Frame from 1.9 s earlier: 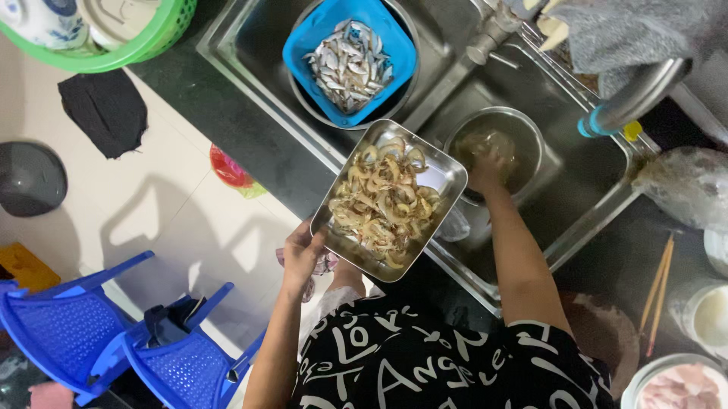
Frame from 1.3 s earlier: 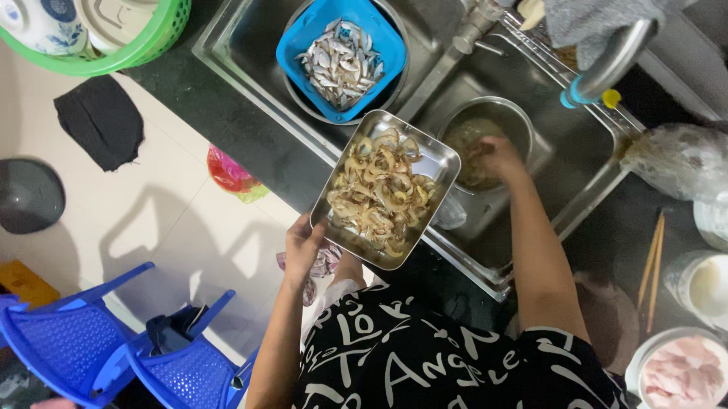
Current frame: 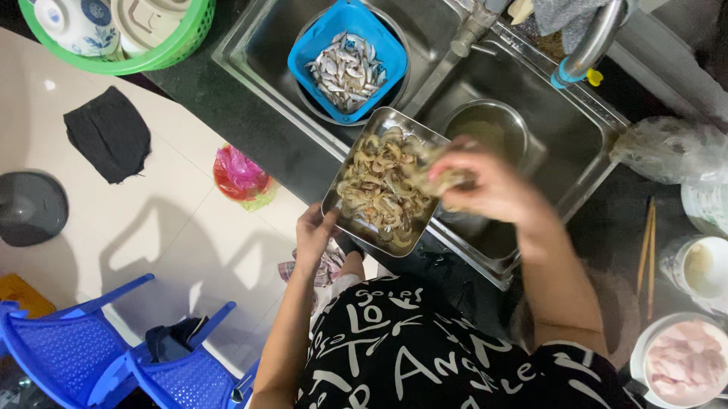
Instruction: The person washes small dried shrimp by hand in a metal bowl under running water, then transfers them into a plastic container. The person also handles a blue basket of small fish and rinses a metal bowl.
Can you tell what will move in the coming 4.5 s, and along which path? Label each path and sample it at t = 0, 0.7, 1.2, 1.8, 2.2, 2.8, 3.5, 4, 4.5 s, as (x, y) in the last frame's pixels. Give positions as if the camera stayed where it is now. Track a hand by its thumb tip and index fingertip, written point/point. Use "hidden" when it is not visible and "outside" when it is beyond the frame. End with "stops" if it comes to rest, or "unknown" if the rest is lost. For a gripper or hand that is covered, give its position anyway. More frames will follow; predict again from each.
handful of shrimp: (441, 176) (394, 164) hidden hidden hidden hidden hidden hidden hidden
handful of shrimp: hidden hidden hidden hidden hidden hidden (494, 157) (397, 193) hidden
right hand: (436, 198)/(428, 180) (496, 144)/(498, 136) (452, 208)/(453, 206) (490, 150)/(502, 138) (443, 163)/(458, 151) (463, 175)/(461, 163) (483, 158)/(493, 138) (396, 199)/(385, 183) (491, 142)/(498, 137)

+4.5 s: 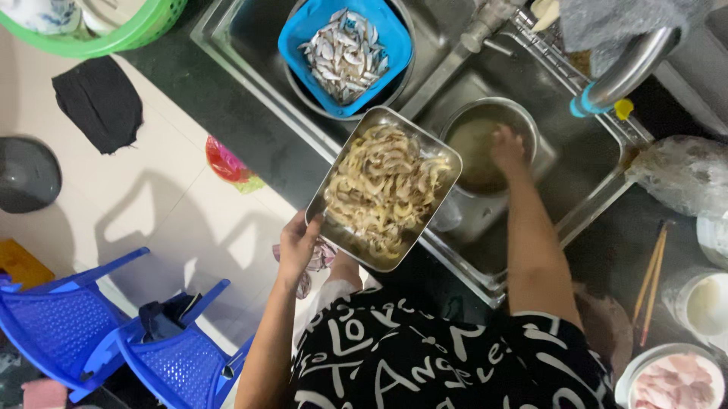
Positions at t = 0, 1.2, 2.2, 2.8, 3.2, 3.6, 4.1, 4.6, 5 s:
right hand: (494, 131)/(503, 124) (468, 155)/(465, 159) (457, 135)/(476, 122) (455, 162)/(461, 155) (453, 165)/(445, 149) (481, 138)/(489, 126) (463, 164)/(470, 163) (457, 149)/(473, 128) (461, 165)/(461, 162)

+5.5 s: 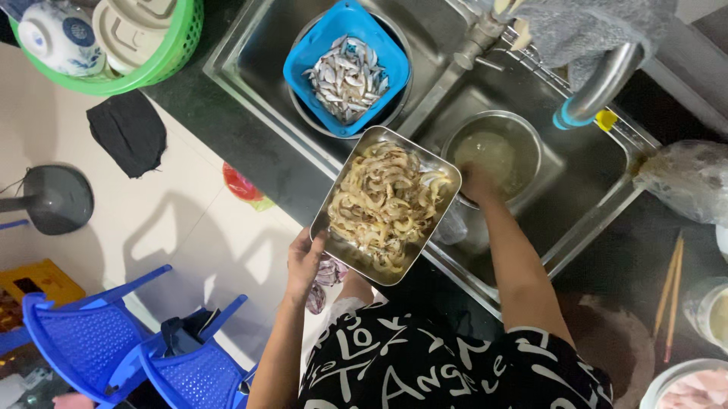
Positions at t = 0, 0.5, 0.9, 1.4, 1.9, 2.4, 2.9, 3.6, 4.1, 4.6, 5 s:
rectangular metal tray of shrimp: (386, 206) (381, 205) (387, 200) (362, 192) (373, 188) (370, 183) (369, 187) (368, 186) (378, 193) (430, 193) (466, 201)
left hand: (322, 234)/(328, 229) (317, 235)/(323, 229) (325, 231)/(330, 225) (316, 236)/(319, 222) (323, 237)/(327, 225) (322, 236)/(322, 221) (322, 237)/(323, 221) (318, 238)/(320, 225) (320, 242)/(326, 216) (364, 223)/(372, 189) (406, 225)/(416, 188)
right hand: (455, 177)/(460, 171) (481, 169)/(490, 155) (470, 182)/(474, 177) (515, 176)/(548, 163) (384, 218)/(364, 189) (381, 249)/(355, 227) (377, 192)/(370, 171) (351, 230)/(336, 201) (360, 207)/(373, 164) (397, 198)/(431, 156) (435, 197)/(482, 166)

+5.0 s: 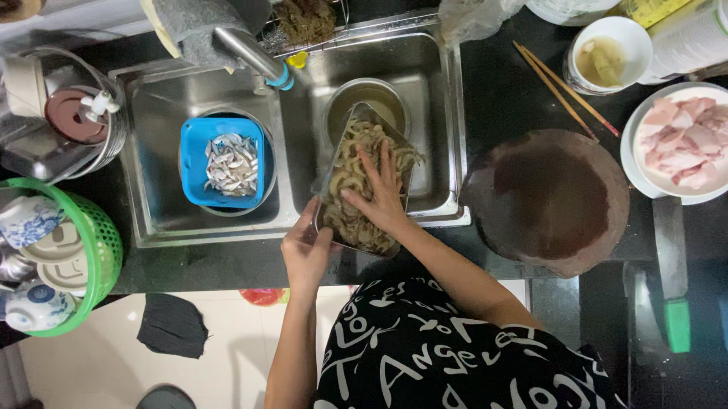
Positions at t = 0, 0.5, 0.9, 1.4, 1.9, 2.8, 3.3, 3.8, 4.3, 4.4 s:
rectangular metal tray of shrimp: (364, 182) (382, 176) (382, 175) (383, 173) (384, 173) (377, 190) (338, 197) (258, 230) (227, 240) (223, 239)
left hand: (326, 231)/(317, 199) (351, 220)/(341, 189) (353, 218)/(342, 185) (356, 217)/(345, 182) (359, 217)/(349, 179) (334, 247)/(333, 223) (320, 268)/(313, 245) (280, 294)/(264, 275) (263, 289)/(250, 280) (260, 288)/(246, 279)
right hand: (342, 196)/(359, 149) (367, 184)/(388, 146) (370, 180)/(390, 141) (373, 177)/(395, 139) (376, 176)/(397, 139) (371, 179)/(373, 160) (356, 178)/(342, 169) (365, 186)/(357, 179) (453, 155)/(474, 138) (446, 156)/(451, 154)

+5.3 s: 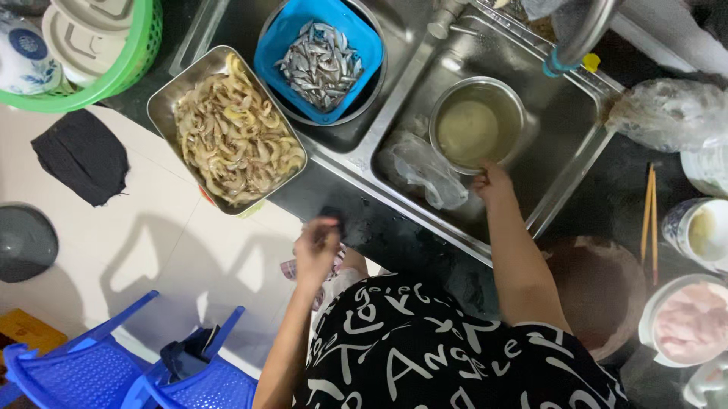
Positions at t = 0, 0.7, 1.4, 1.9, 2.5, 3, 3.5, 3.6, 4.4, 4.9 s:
clear outer plastic bag: (428, 170) (431, 161) (405, 157) (415, 159) (414, 163) (410, 166) (406, 174) (407, 175) (402, 177) (412, 181)
small clear bag of shrimp: hidden (423, 170) (400, 167) (414, 163) (406, 159) (403, 162) (407, 181) (408, 183) (409, 178) (412, 186)
left hand: (334, 232)/(335, 222) (399, 211)/(401, 208) (387, 218)/(393, 206) (405, 230)/(397, 210) (410, 197)/(402, 177) (397, 195)/(392, 190) (385, 198)/(396, 182) (391, 197)/(398, 186) (376, 187)/(378, 187) (385, 208)/(375, 163)
right hand: (479, 159)/(482, 164) (461, 146)/(457, 137) (407, 174)/(411, 168) (424, 162)/(420, 155) (421, 189)/(415, 176) (409, 197)/(414, 175) (408, 195)/(408, 188) (411, 197)/(411, 191) (434, 184)/(430, 184) (455, 185)/(447, 186)

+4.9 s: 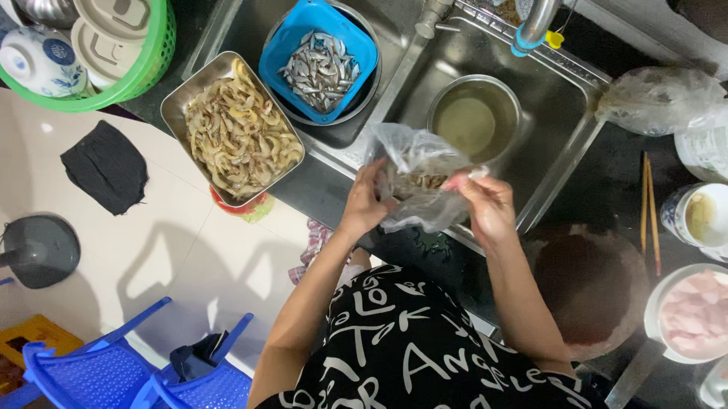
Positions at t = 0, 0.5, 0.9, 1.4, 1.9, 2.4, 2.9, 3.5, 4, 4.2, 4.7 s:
clear outer plastic bag: (419, 177) (471, 183) (471, 189) (487, 180) (484, 184) (457, 187) (462, 205) stops
small clear bag of shrimp: (419, 182) (466, 189) (472, 199) (482, 192) (475, 204) (537, 210) (505, 169) (456, 168) (466, 149) (470, 147) (469, 136)
left hand: (394, 205)/(382, 162) (455, 241)/(455, 226) (443, 217)/(439, 198) (431, 189)/(445, 176) (443, 153)/(453, 149) (436, 182)/(425, 148) (436, 210)/(430, 178) (426, 192)/(425, 188) (437, 177)/(435, 178) (445, 168)/(441, 173) (463, 148)/(464, 145)
right hand: (461, 180)/(454, 181) (523, 187)/(508, 190) (550, 190)/(540, 187) (555, 189)/(545, 184) (548, 208)/(533, 208) (640, 221)/(621, 224) (574, 170)/(565, 170) (504, 157)/(497, 158) (504, 132)/(499, 133) (509, 139)/(514, 125) (477, 151)/(476, 144)

